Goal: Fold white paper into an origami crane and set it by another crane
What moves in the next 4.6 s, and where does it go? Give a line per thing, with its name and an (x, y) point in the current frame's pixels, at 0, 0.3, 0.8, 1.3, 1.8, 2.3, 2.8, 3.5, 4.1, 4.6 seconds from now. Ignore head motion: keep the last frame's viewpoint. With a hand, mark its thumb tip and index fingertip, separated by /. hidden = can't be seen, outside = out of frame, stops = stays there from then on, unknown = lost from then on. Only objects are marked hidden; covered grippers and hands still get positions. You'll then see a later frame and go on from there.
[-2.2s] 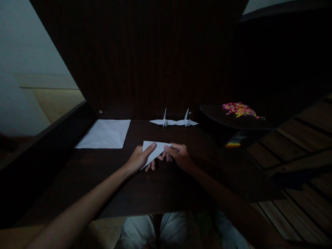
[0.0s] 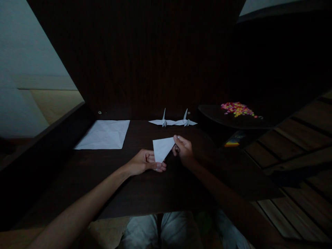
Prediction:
white square paper sheet: (162, 147) (164, 146) (167, 138) (165, 135) (166, 136) (164, 135) (161, 141) (161, 144) (160, 142) (162, 140)
left hand: (163, 168)/(164, 163) (162, 168)/(164, 156) (160, 153)/(158, 158) (154, 144)/(154, 150) (154, 149)/(153, 150) (151, 146)/(150, 145) (151, 147)/(151, 140) (150, 145)/(152, 143) (143, 140)/(149, 141) (142, 139)/(146, 145)
right hand: (174, 136)/(173, 146) (177, 134)/(174, 142) (182, 131)/(180, 140) (180, 131)/(177, 139) (181, 131)/(178, 139) (178, 132)/(176, 138) (173, 138)/(173, 144) (171, 139)/(173, 147) (171, 137)/(172, 148) (170, 146)/(172, 133)

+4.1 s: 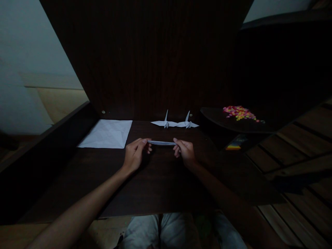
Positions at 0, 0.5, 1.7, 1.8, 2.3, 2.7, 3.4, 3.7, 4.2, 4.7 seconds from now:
white square paper sheet: (162, 143) (164, 141) (164, 144) (165, 144) (172, 145) (165, 153) (162, 145) (159, 139) (159, 135) (158, 135)
left hand: (146, 140)/(152, 142) (145, 139)/(149, 145) (146, 141)/(149, 141) (149, 141)/(150, 138) (157, 150)/(155, 150) (161, 155)/(165, 157) (162, 158)/(161, 148) (156, 148)/(151, 136) (154, 146)/(151, 139) (157, 150)/(151, 137)
right hand: (174, 138)/(174, 149) (172, 147)/(174, 134) (171, 142)/(172, 145) (172, 142)/(172, 144) (177, 138)/(177, 141) (169, 143)/(169, 148) (167, 148)/(165, 136) (169, 145)/(167, 136) (173, 139)/(171, 145) (171, 140)/(172, 145)

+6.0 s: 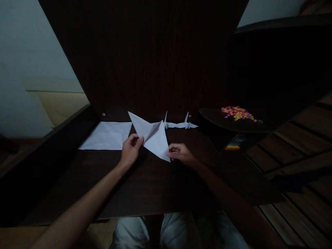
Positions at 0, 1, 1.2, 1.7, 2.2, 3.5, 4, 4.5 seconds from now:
white square paper sheet: (154, 136) (159, 140) (157, 144) (152, 142) (156, 151) (157, 159) stops
left hand: (144, 137)/(143, 139) (153, 146)/(148, 134) (154, 150)/(147, 136) (138, 140)/(135, 132) (155, 164)/(156, 148) (159, 167)/(157, 145) (158, 165)/(157, 144) (158, 165)/(157, 144)
right hand: (166, 155)/(168, 155) (162, 166)/(170, 163) (161, 168)/(169, 165) (172, 150)/(178, 151) (172, 151)/(176, 141) (159, 164)/(160, 146) (160, 156)/(160, 143) (166, 132)/(169, 131)

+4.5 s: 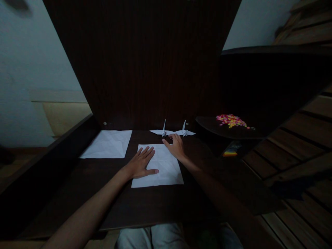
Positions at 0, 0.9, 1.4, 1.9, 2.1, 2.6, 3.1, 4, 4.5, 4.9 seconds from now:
white origami crane: (164, 132) (159, 135) (152, 150) (153, 153) (153, 152) (153, 156) (153, 157) (153, 156) (153, 159) (165, 141)
left hand: (158, 172)/(156, 152) (144, 144)/(141, 138) (148, 150)/(149, 150) (148, 152)/(150, 152) (148, 152)/(150, 152) (149, 155)/(151, 155) (149, 156)/(151, 155) (148, 156)/(150, 155) (150, 156)/(152, 156) (142, 146)/(144, 148)
right hand: (164, 139)/(168, 138) (167, 136)/(166, 139) (163, 157)/(158, 157) (164, 163)/(160, 162) (161, 164)/(159, 157) (161, 165)/(159, 168) (161, 164)/(160, 166) (164, 171)/(162, 161) (160, 166)/(161, 170) (171, 140)/(171, 144)

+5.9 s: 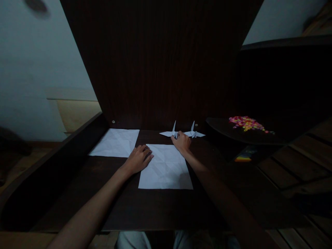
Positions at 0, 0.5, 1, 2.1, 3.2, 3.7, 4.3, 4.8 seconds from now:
white square paper sheet: (165, 165) (165, 165) (165, 165) (165, 165) (165, 165) (165, 165) (169, 175) (179, 170)
left hand: (153, 156)/(152, 154) (153, 156)/(152, 154) (152, 156)/(152, 153) (153, 157)/(149, 146) (153, 157)/(147, 147) (154, 156)/(150, 146) (154, 157)/(152, 145) (153, 155)/(150, 141)
right hand: (174, 136)/(176, 137) (176, 134)/(176, 136) (175, 136)/(179, 138) (182, 151)/(182, 148) (182, 151)/(183, 148) (181, 152)/(181, 144) (181, 152)/(182, 144) (187, 148)/(189, 141)

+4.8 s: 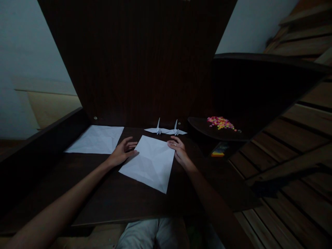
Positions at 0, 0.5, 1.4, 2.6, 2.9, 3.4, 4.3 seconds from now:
white square paper sheet: (151, 161) (151, 163) (149, 149) (149, 137) (149, 145) (147, 153) (150, 152)
left hand: (136, 151)/(133, 138) (136, 150)/(133, 139) (131, 142)/(128, 135) (123, 136)/(121, 137) (129, 141)/(126, 142) (134, 147)/(131, 141) (130, 142)/(129, 136)
right hand: (168, 145)/(171, 138) (166, 143)/(169, 137) (165, 150)/(165, 142) (168, 148)/(170, 155) (167, 149)/(173, 153) (162, 152)/(165, 153) (164, 150)/(164, 149)

